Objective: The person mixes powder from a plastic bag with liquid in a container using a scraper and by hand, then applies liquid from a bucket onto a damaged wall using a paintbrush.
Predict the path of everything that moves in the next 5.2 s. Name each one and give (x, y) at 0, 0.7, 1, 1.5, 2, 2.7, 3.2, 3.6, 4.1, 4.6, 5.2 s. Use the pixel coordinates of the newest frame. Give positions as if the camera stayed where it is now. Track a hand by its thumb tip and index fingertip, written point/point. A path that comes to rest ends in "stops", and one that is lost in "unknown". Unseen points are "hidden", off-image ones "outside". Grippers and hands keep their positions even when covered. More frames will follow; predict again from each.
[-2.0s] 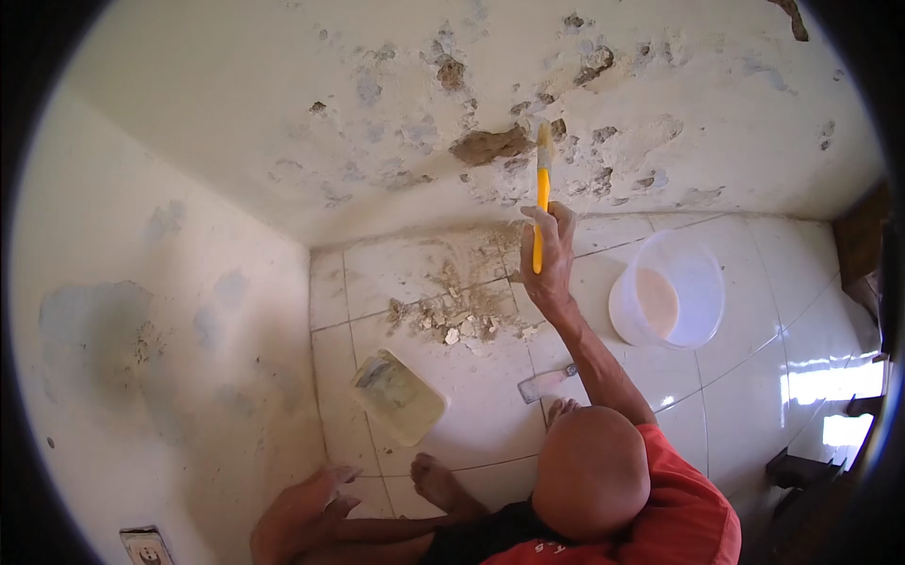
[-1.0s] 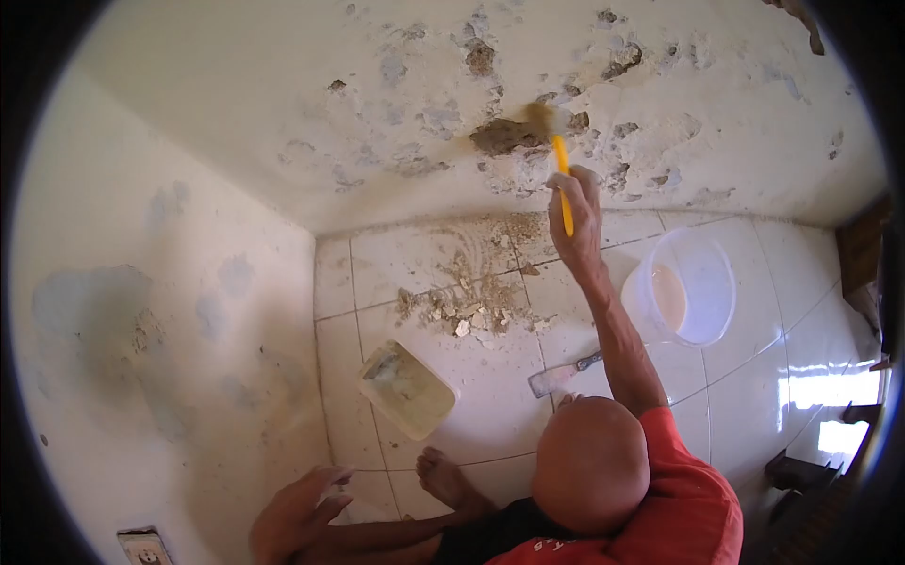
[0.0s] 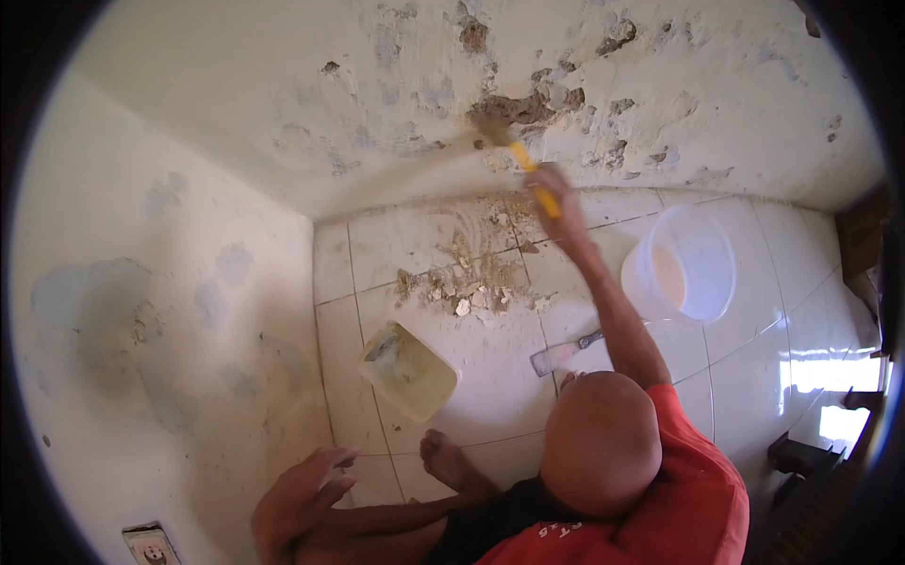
yellow-handled paintbrush: (522, 157) (574, 151) (508, 150) (496, 165) (706, 275) (718, 257) (707, 278) (681, 186) (516, 60) (532, 54) (758, 245)
left hand: (352, 484)/(352, 453) (347, 484)/(348, 456) (352, 481)/(352, 452) (367, 471)/(367, 443) (381, 447)/(380, 415) (378, 443)/(379, 417) (378, 437)/(376, 409) (380, 445)/(377, 414) (364, 459)/(365, 431) (378, 470)/(377, 436) (529, 407)/(545, 357)
right hand: (530, 199)/(526, 189) (560, 184)/(557, 174) (515, 188)/(513, 181) (514, 204)/(505, 187) (716, 256)/(714, 267) (722, 253)/(717, 256) (715, 277)/(711, 276) (717, 224)/(705, 195) (537, 102)/(529, 74) (550, 88)/(548, 62) (789, 250)/(770, 244)

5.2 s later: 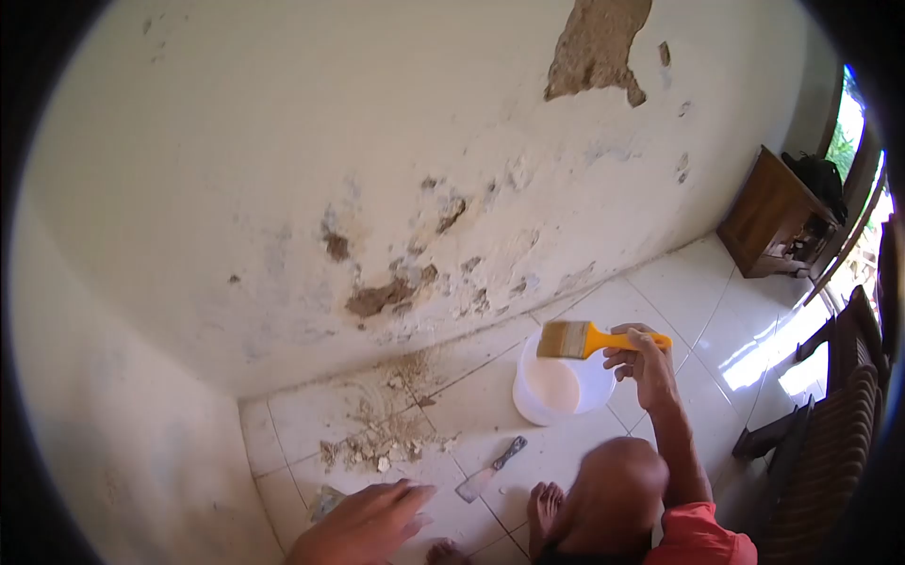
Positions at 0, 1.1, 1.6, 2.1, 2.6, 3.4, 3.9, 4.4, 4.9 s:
yellow-handled paintbrush: (600, 340) (778, 210) (646, 150) (637, 112) (717, 133) (600, 274) (571, 377) (600, 366) (679, 258)
left hand: (434, 520)/(436, 486) (468, 513)/(457, 488) (452, 516)/(437, 494) (455, 514)/(440, 492) (453, 511)/(438, 491) (447, 520)/(441, 500) (530, 430)/(515, 425) (550, 391)/(535, 401) (549, 386)/(539, 390)
right hand: (628, 331)/(612, 332) (749, 243)/(748, 215) (629, 191)/(623, 193) (643, 157)/(640, 161) (675, 146)/(664, 150) (613, 318)/(609, 317) (586, 368)/(585, 369) (615, 384)/(614, 375) (689, 298)/(674, 283)

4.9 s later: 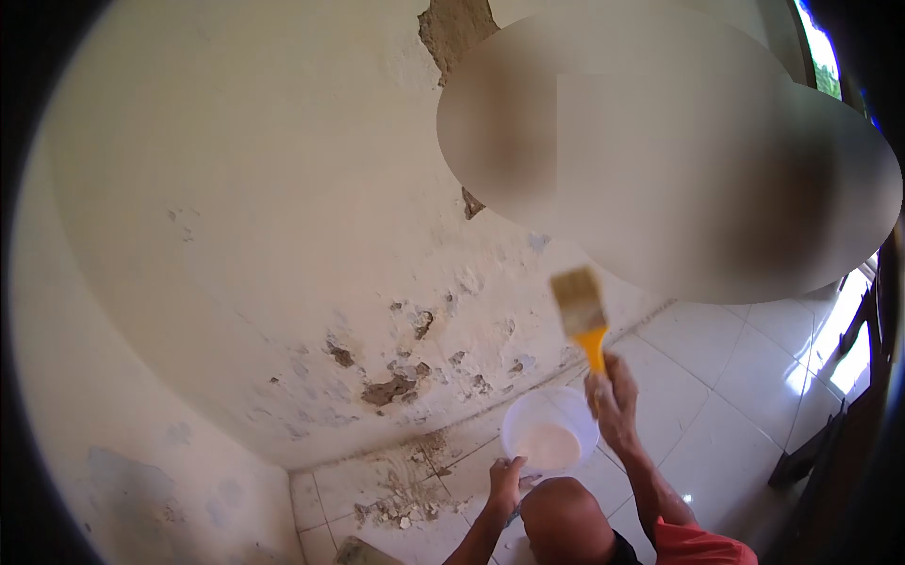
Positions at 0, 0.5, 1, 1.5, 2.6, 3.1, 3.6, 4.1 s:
yellow-handled paintbrush: (590, 336) (607, 81) (618, 95) (549, 127) (563, 257) (564, 458) (580, 401) (671, 178)
left hand: (524, 455)/(520, 459) (526, 466)/(518, 474) (526, 470)/(520, 478) (526, 469)/(520, 479) (526, 469)/(517, 477) (534, 467)/(525, 475) (530, 461)/(525, 471) (522, 469)/(515, 473)
right hand: (599, 373)/(593, 359) (556, 106)/(561, 98) (587, 129)/(583, 125) (548, 168)/(551, 173) (563, 291)/(576, 296) (572, 451)/(571, 450) (594, 424)/(590, 419) (648, 200)/(657, 181)

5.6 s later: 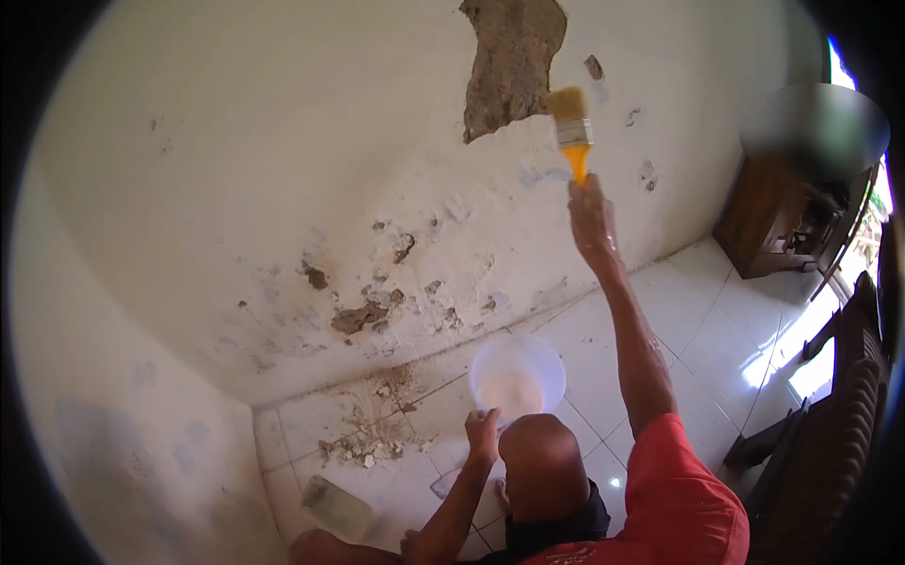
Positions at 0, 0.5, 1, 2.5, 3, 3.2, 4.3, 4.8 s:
yellow-handled paintbrush: (577, 155) (561, 143) (529, 291) (537, 379) (556, 387) (553, 376) (445, 351) (423, 362)
translucent plastic bucket: (516, 377) (514, 381) (509, 384) (519, 379) (527, 380) (520, 379) (410, 442) (406, 450)
left hand: (501, 404)/(491, 408) (499, 411)/(488, 415) (491, 412)/(485, 411) (505, 408)/(498, 414) (511, 407)/(504, 412) (494, 402)/(488, 407) (373, 465)/(373, 460) (371, 474)/(371, 464)
right hand: (574, 181)/(581, 187) (556, 175)/(562, 185) (551, 309)/(553, 298) (537, 374)/(541, 368) (560, 372)/(562, 368) (568, 359)/(571, 364) (462, 369)/(457, 365) (436, 383)/(432, 383)

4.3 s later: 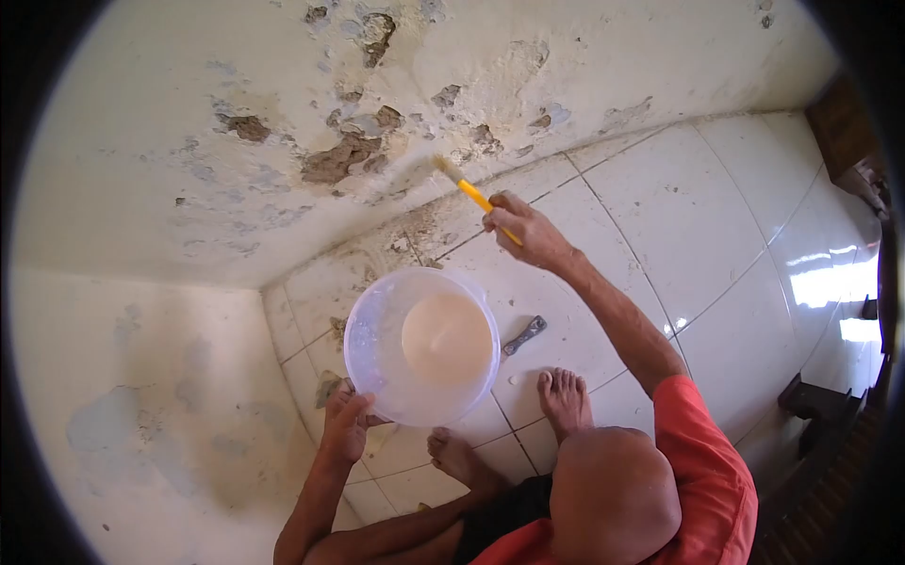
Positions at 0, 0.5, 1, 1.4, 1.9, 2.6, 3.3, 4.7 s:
yellow-handled paintbrush: (474, 195) (443, 212) (529, 161) (609, 151) (613, 149) (466, 329) (656, 161) (668, 136)
translucent plastic bucket: (423, 346) (418, 356) (409, 345) (410, 342) (417, 334) (440, 299) (440, 310) (416, 315)
left hand: (369, 393)/(373, 374) (368, 403)/(372, 380) (360, 398)/(365, 377) (360, 397)/(366, 375) (367, 388)/(373, 370) (391, 356)/(396, 337) (390, 363)/(392, 342) (368, 373)/(369, 349)
right hand: (501, 223)/(493, 217) (462, 243)/(457, 242) (538, 195)/(533, 185) (593, 176)/(592, 169) (608, 177)/(605, 168) (473, 341)/(472, 325) (688, 190)/(675, 175) (677, 154)/(670, 146)

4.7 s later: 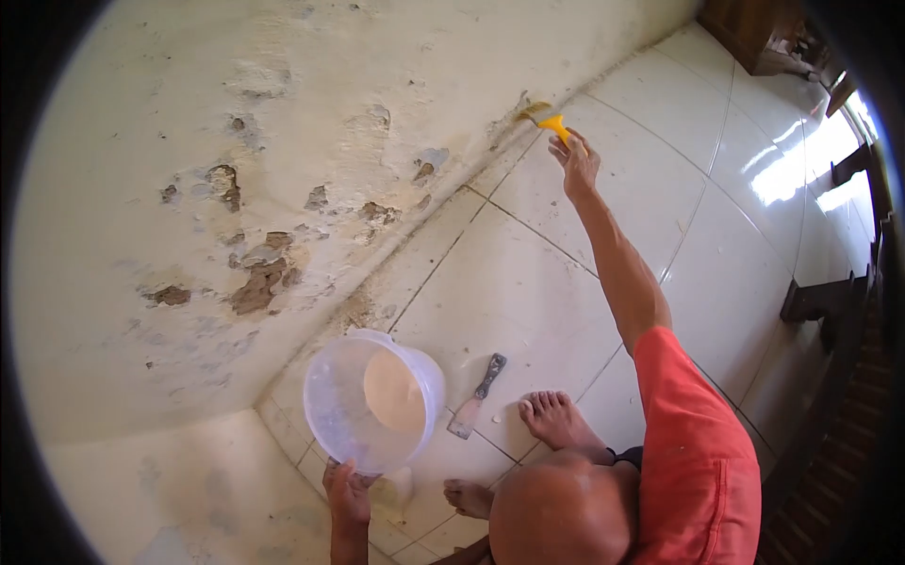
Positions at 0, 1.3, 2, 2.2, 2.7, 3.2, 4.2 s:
yellow-handled paintbrush: (554, 124) (495, 169) (373, 426) (384, 425) (231, 281) (252, 309) (321, 248)
translucent plastic bucket: (373, 401) (370, 398) (373, 408) (370, 412) (359, 423) stops
left hand: (349, 465)/(345, 442) (347, 461)/(346, 442) (356, 459)/(360, 444) (355, 462)/(359, 449) (349, 475)/(351, 468) stops
right hand: (570, 139)/(561, 132) (526, 173)/(515, 169) (402, 435)/(399, 424) (410, 422)/(392, 406) (276, 288)/(248, 277) (300, 331)/(265, 318) (359, 281)/(339, 262)

